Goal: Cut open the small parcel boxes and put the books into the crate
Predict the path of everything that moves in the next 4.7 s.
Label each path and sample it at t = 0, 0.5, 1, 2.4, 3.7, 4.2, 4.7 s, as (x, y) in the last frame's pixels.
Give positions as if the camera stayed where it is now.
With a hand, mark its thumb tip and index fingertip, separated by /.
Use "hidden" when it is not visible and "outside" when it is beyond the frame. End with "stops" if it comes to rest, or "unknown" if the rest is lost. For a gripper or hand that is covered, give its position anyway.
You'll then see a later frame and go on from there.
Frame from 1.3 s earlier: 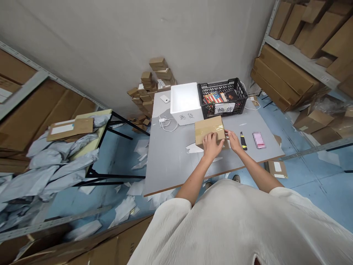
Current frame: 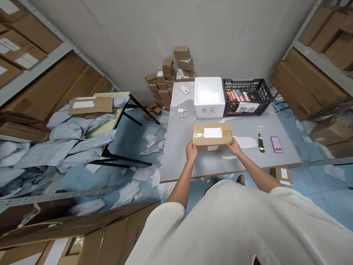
small cardboard parcel box: (212, 136) (228, 134) (234, 135) stops
black and yellow utility knife: (261, 144) (261, 144) (261, 144) (260, 143) (226, 133) stops
left hand: (193, 144)/(194, 139) (209, 142)/(211, 138) (226, 143)/(227, 137) (235, 145)/(232, 138) (223, 145)/(224, 138) stops
right hand: (226, 143)/(228, 137) (242, 141)/(243, 136) (254, 141)/(251, 140) (258, 145)/(260, 142) (228, 134)/(228, 134) stops

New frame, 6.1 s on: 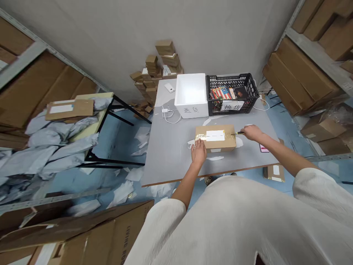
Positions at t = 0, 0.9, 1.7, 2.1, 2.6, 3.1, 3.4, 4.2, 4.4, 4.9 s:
black and yellow utility knife: (242, 132) (247, 138) (244, 138) (249, 143) (241, 140) (241, 138) (245, 136) (222, 127) (227, 128) (231, 142)
left hand: (203, 147)/(204, 140) (224, 149)/(223, 137) (224, 151)/(223, 138) (224, 148)/(224, 134) (222, 136)/(223, 126) (224, 135)/(223, 126) (224, 136)/(223, 126) (211, 149)/(211, 145) (208, 147)/(210, 143) (213, 138)/(214, 133)
right hand: (242, 134)/(242, 134) (249, 139)/(247, 138) (239, 139)/(243, 142) (245, 141)/(247, 144) (242, 142)/(239, 137) (241, 140)/(239, 136) (244, 138)/(243, 133) (224, 129)/(223, 128) (227, 130)/(227, 129) (227, 142)/(229, 142)

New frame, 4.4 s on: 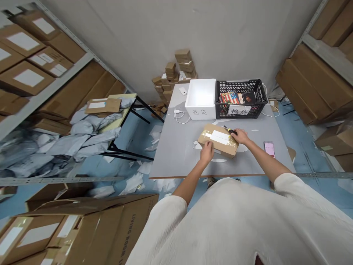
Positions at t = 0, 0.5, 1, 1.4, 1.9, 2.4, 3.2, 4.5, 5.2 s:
small cardboard parcel box: (218, 140) (221, 141) (221, 141) (218, 140) (212, 144) stops
black and yellow utility knife: (232, 131) (234, 145) (239, 138) (240, 138) (241, 145) (240, 142) (246, 146) (239, 146) (245, 141)
left hand: (211, 148)/(214, 144) (217, 140)/(218, 135) (234, 148)/(227, 133) (220, 154)/(228, 139) (223, 156)/(226, 142) (222, 156)/(225, 143) (222, 140)/(224, 133) stops
right hand: (232, 133)/(233, 133) (231, 145)/(233, 145) (237, 137)/(239, 138) (237, 136)/(239, 138) (238, 141)/(240, 146) (239, 144)/(240, 143) (242, 144)/(242, 146) (238, 149)/(236, 143) (244, 144)/(243, 139)

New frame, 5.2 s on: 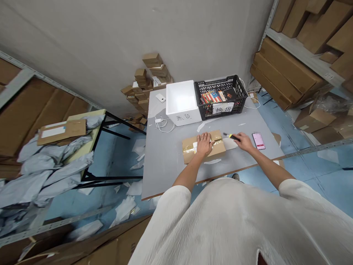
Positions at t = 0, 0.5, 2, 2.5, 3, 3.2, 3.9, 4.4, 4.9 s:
small cardboard parcel box: (204, 146) (203, 146) (212, 143) (214, 142) (213, 144) (213, 148) (211, 139) stops
black and yellow utility knife: (234, 137) (233, 137) (234, 141) (237, 144) (238, 146) (239, 143) (226, 130) (205, 137) (202, 136)
left hand: (213, 141)/(210, 134) (208, 144)/(206, 135) (197, 136)/(192, 136) (196, 145)/(194, 145) (200, 154)/(194, 149) (198, 155)/(191, 149) (202, 152)/(202, 145) (203, 149)/(202, 141) (202, 150)/(202, 141)
right hand: (234, 140)/(232, 135) (232, 141)/(231, 137) (230, 139)/(233, 138) (233, 141)/(236, 141) (233, 142)/(237, 142) (235, 139)/(238, 139) (226, 131)/(225, 130) (205, 138)/(205, 138) (203, 137)/(203, 137)

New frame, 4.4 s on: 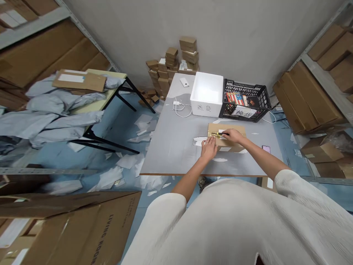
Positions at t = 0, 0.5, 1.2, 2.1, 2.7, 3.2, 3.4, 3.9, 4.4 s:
black and yellow utility knife: (222, 134) (219, 132) (219, 132) (220, 132) (224, 133) (230, 134) (237, 135) (251, 137) (260, 141)
left hand: (217, 145)/(217, 137) (216, 146)/(217, 137) (216, 146)/(217, 137) (210, 146)/(216, 138) (210, 147)/(216, 138) (210, 148)/(215, 138) (209, 148)/(215, 138) (210, 148)/(215, 137) (220, 142)/(221, 138)
right hand: (223, 135)/(221, 135) (220, 134)/(219, 133) (220, 133)/(219, 134) (222, 134)/(221, 134) (227, 135)/(226, 135) (233, 136)/(231, 135) (239, 137)/(237, 136) (253, 138)/(252, 138) (260, 142)/(258, 143)

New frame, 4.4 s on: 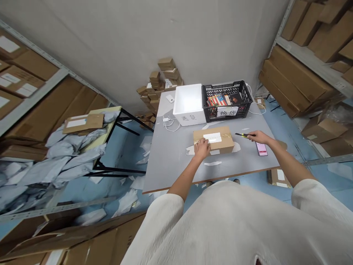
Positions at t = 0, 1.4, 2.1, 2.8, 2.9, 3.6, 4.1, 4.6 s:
black and yellow utility knife: (247, 135) (237, 135) (244, 141) (245, 145) (245, 145) (243, 138) (240, 141) (238, 137)
left hand: (208, 147)/(209, 142) (221, 150)/(220, 139) (222, 151)/(221, 140) (223, 151)/(222, 139) (223, 151)/(222, 139) (222, 145)/(221, 134) (218, 139)/(217, 130) (218, 136)/(217, 129)
right hand: (245, 137)/(246, 138) (238, 137)/(238, 138) (240, 143)/(244, 144) (241, 146)/(244, 148) (241, 145)/(244, 147) (243, 139)/(244, 141) (241, 143)/(238, 139) (238, 140)/(237, 136)

